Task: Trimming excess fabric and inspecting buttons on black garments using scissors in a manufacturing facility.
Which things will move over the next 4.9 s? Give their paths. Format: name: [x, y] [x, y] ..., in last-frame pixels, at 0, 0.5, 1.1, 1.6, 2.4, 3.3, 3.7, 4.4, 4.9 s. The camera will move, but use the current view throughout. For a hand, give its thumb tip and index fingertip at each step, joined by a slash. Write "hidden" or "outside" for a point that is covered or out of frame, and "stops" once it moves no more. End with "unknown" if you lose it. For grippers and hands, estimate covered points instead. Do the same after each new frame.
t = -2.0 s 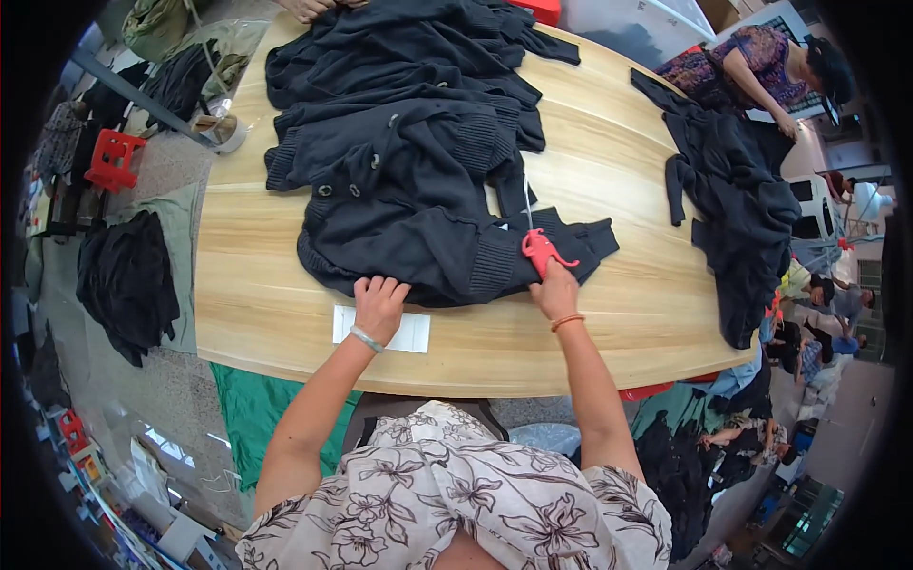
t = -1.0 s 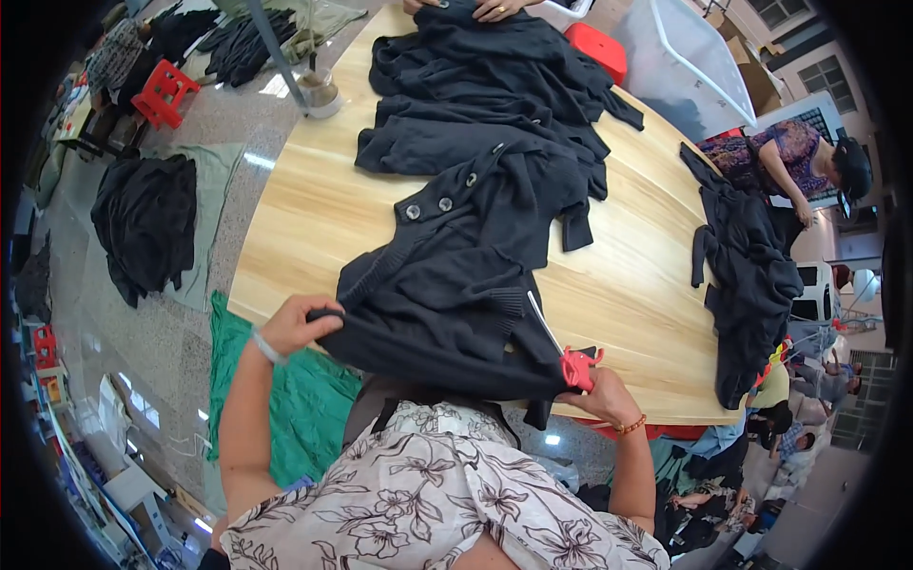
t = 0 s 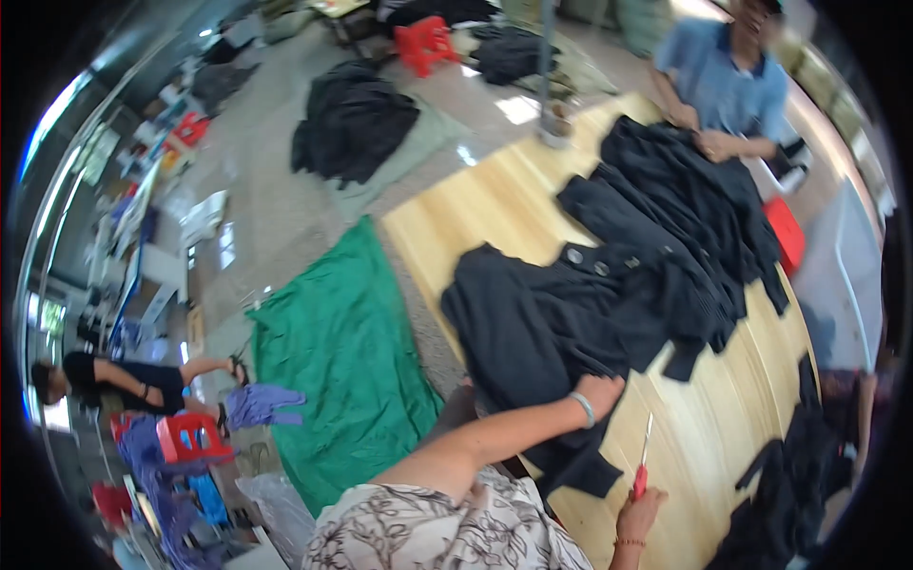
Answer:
red air blow gun with metal nozzle: [641, 479] [625, 497] [607, 421] [630, 449] [563, 366] [719, 296] [630, 416] [586, 385] [579, 396]
black buttoned cardigan: [571, 321] [573, 333] [569, 321] [560, 321] [573, 316] [586, 324] [541, 337] [525, 344] [525, 344]
left hand: [610, 389]/[613, 383] [591, 455]/[616, 426] [587, 455]/[603, 423] [583, 454]/[598, 426] [548, 365]/[556, 326] [571, 253]/[572, 248] [484, 284]/[492, 276] [436, 452]/[433, 448] [442, 379]/[441, 373]
right hand: [636, 495]/[643, 494] [619, 505]/[625, 504] [605, 436]/[614, 433] [631, 462]/[637, 457] [565, 380]/[576, 379] [710, 320]/[719, 309] [631, 451]/[640, 445] [577, 410]/[589, 400] [575, 411]/[588, 396]

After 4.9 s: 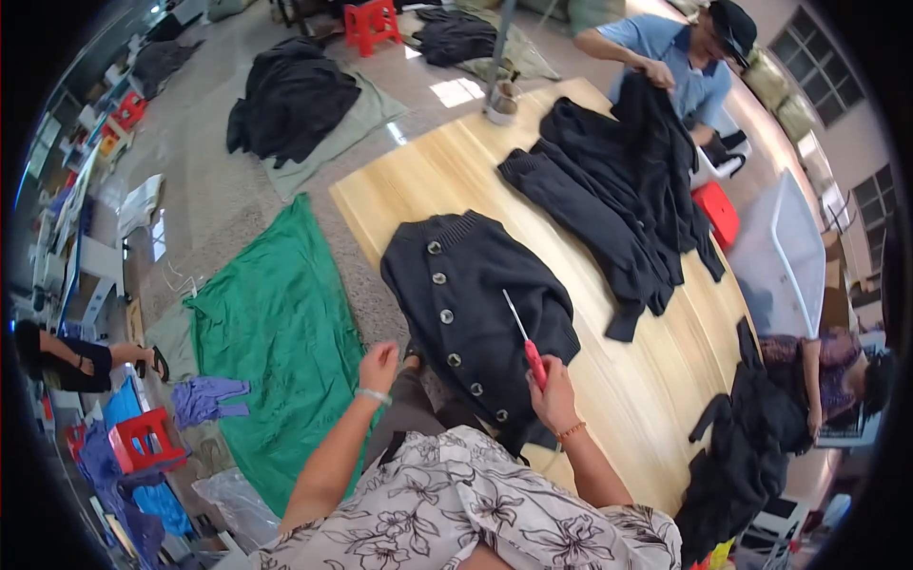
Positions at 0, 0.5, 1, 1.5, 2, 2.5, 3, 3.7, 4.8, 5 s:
red air blow gun with metal nozzle: [534, 361] [503, 352] [511, 315] [517, 354] [488, 355] [497, 387] [506, 397] [503, 419] [532, 455] [526, 447]
left hand: [396, 351]/[395, 345] [445, 267]/[447, 261] [462, 267]/[457, 257] [453, 297]/[452, 295] [442, 283]/[439, 279] [447, 326]/[447, 313] [447, 322]/[443, 325] [451, 355]/[455, 345] [482, 395]/[483, 383] [474, 393]/[480, 389]
right hand: [531, 375]/[543, 360] [502, 369]/[511, 347] [504, 336]/[508, 315] [513, 369]/[516, 348] [487, 369]/[493, 353] [499, 403]/[506, 393] [506, 411]/[509, 395] [509, 432]/[513, 421] [535, 469]/[538, 460] [527, 462]/[533, 457]

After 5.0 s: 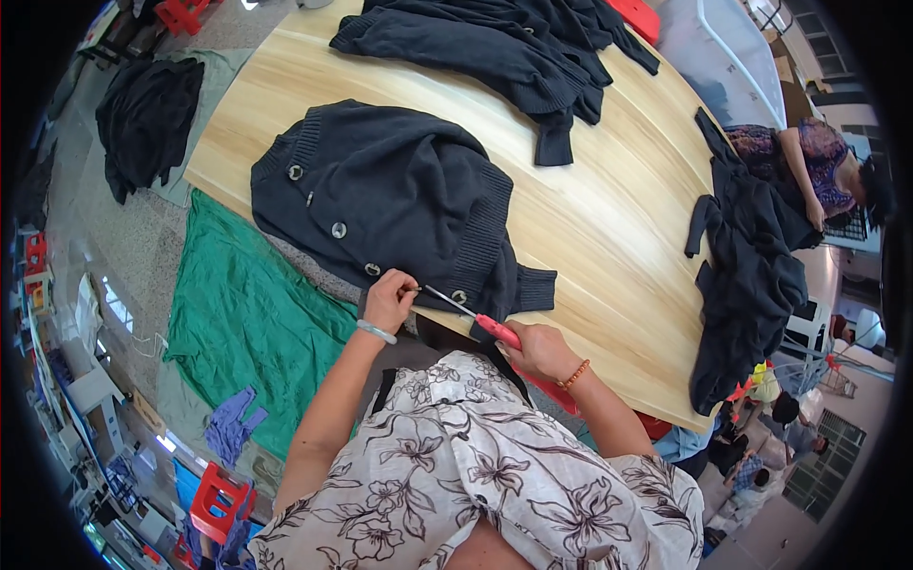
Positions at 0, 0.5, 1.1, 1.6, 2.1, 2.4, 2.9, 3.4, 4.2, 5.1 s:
red air blow gun with metal nozzle: [495, 329] [529, 356] [507, 313] [502, 309] [491, 318] [478, 329] [510, 284] [499, 225] [631, 120] [576, 513]
black buttoned cardigan: [397, 202] [397, 202] [392, 208] [390, 208] [391, 208] [394, 207] [389, 201] [395, 210] [508, 44] [508, 44]
left hand: [412, 293]/[414, 286] [462, 300]/[464, 290] [393, 274]/[380, 261] [362, 273]/[362, 271] [397, 262]/[386, 261] [398, 267]/[388, 266] [314, 211]/[269, 203] [324, 174]/[308, 150] [358, 8]/[352, 3] outside
right hand: [503, 347]/[509, 337] [540, 368]/[542, 357] [517, 315]/[519, 301] [514, 316]/[515, 300] [511, 329]/[509, 309] [498, 340]/[502, 331] [491, 306]/[511, 303] [474, 282]/[498, 267] [578, 171]/[592, 171] [538, 493]/[541, 497]

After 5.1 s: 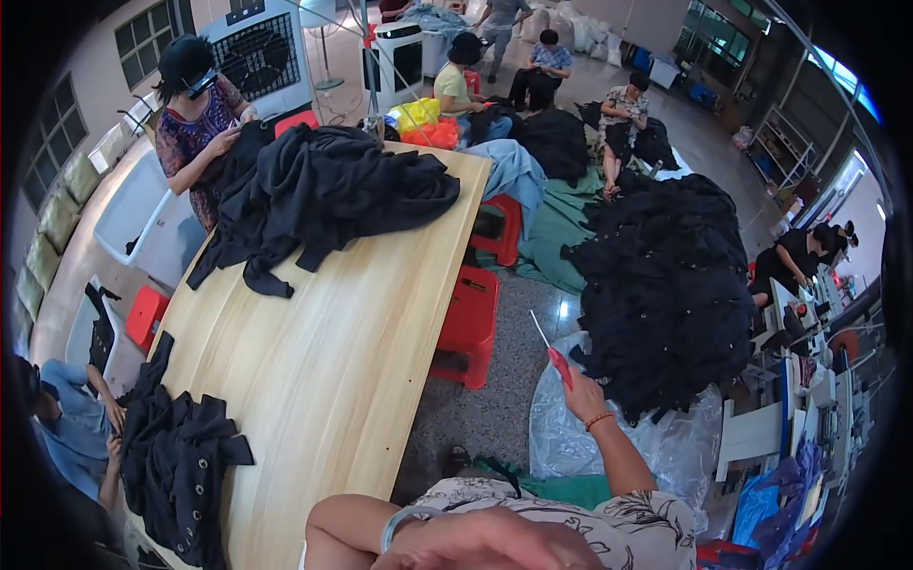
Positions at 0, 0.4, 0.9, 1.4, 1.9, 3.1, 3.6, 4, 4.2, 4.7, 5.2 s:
red air blow gun with metal nozzle: [559, 365] [552, 365] [524, 356] [484, 319] [468, 310] [482, 317] stops
black buttoned cardigan: hidden hidden hidden hidden hidden [338, 194] [338, 194] [338, 194] [338, 194] [338, 194] [320, 181]
black buttoned cardigan: hidden hidden hidden hidden hidden [259, 205] [241, 228] [255, 221] [260, 204] [257, 217] [257, 245]
small black thread snips: [476, 286] [476, 286] [476, 286] [476, 286] [476, 286] [520, 298] hidden hidden hidden [347, 163] hidden
left hand: outside/[592, 542] outside/[601, 520] [254, 515]/[407, 439] [387, 267]/[422, 234] [441, 249]/[451, 255] [271, 219]/[268, 215] [166, 282]/[165, 284] [279, 299]/[266, 289] [338, 285]/[301, 269] [231, 286]/[228, 278] [279, 287]/[242, 256]
right hand: [564, 381]/[571, 374] [558, 384]/[565, 377] [546, 379]/[546, 368] [498, 339]/[499, 337] [471, 333]/[469, 329] [514, 308]/[518, 300] [417, 177]/[417, 182] [354, 159]/[357, 151] [367, 191]/[363, 178] [347, 165]/[339, 159] [337, 156]/[337, 152]

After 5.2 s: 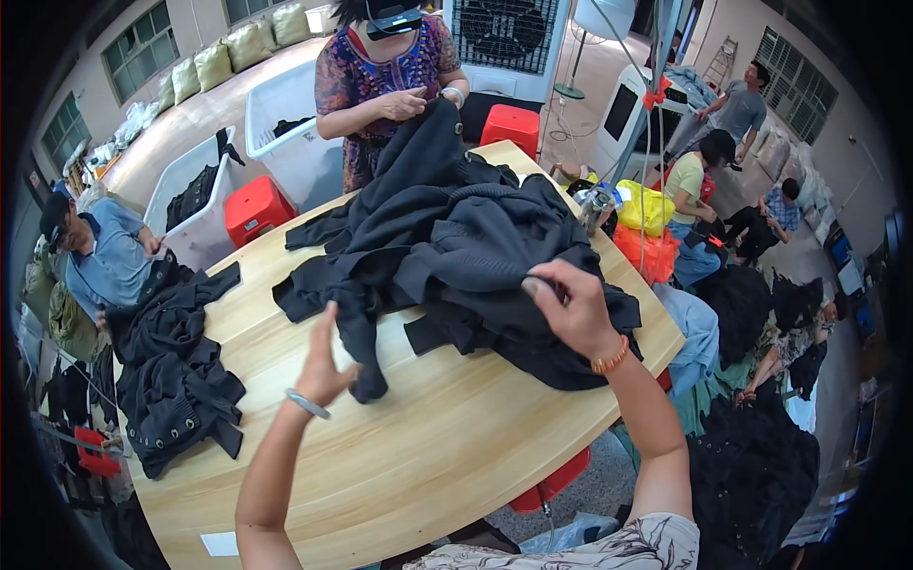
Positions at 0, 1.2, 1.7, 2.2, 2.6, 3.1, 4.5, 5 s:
black buttoned cardigan: [492, 256] [258, 549] [295, 472] [324, 455] [363, 457] [368, 470] [349, 461] [355, 458]
small black thread snips: hidden hidden [509, 445] [270, 470] [451, 440] hidden [494, 495] [494, 488]
right hand: [528, 288]/[533, 277] [456, 409]/[444, 406] [507, 445]/[518, 443] [284, 469]/[284, 437] [442, 441]/[446, 443] [373, 386]/[401, 372] [494, 484]/[488, 474] [489, 478]/[488, 468]

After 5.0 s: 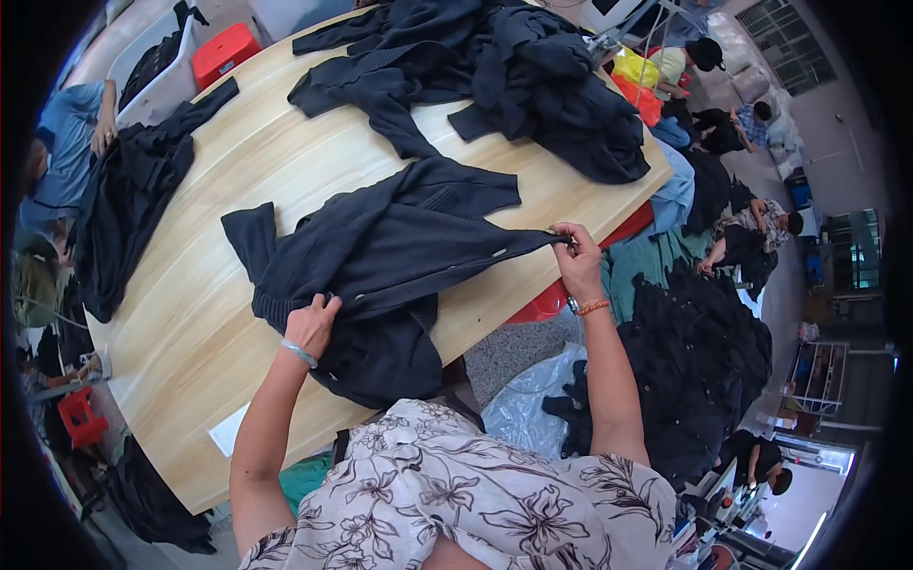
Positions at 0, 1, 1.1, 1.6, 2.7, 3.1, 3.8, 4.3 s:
black buttoned cardigan: [385, 264] [338, 268] stops
small black thread snips: [572, 244] [357, 348] [349, 346] [355, 345] [344, 357] [340, 357] [340, 355] [372, 340]
left hand: [329, 312]/[335, 301] [315, 353]/[269, 312] [321, 357]/[282, 319] [318, 364]/[300, 324] [323, 367]/[323, 343] [325, 365]/[326, 340] [326, 361]/[326, 337] [302, 340]/[317, 319]
right hand: [558, 241]/[557, 230] [332, 359]/[319, 323] [323, 356]/[310, 322] [331, 347]/[321, 333] [363, 360]/[333, 330] [359, 357]/[328, 330] [358, 350]/[329, 329] [348, 361]/[347, 321]

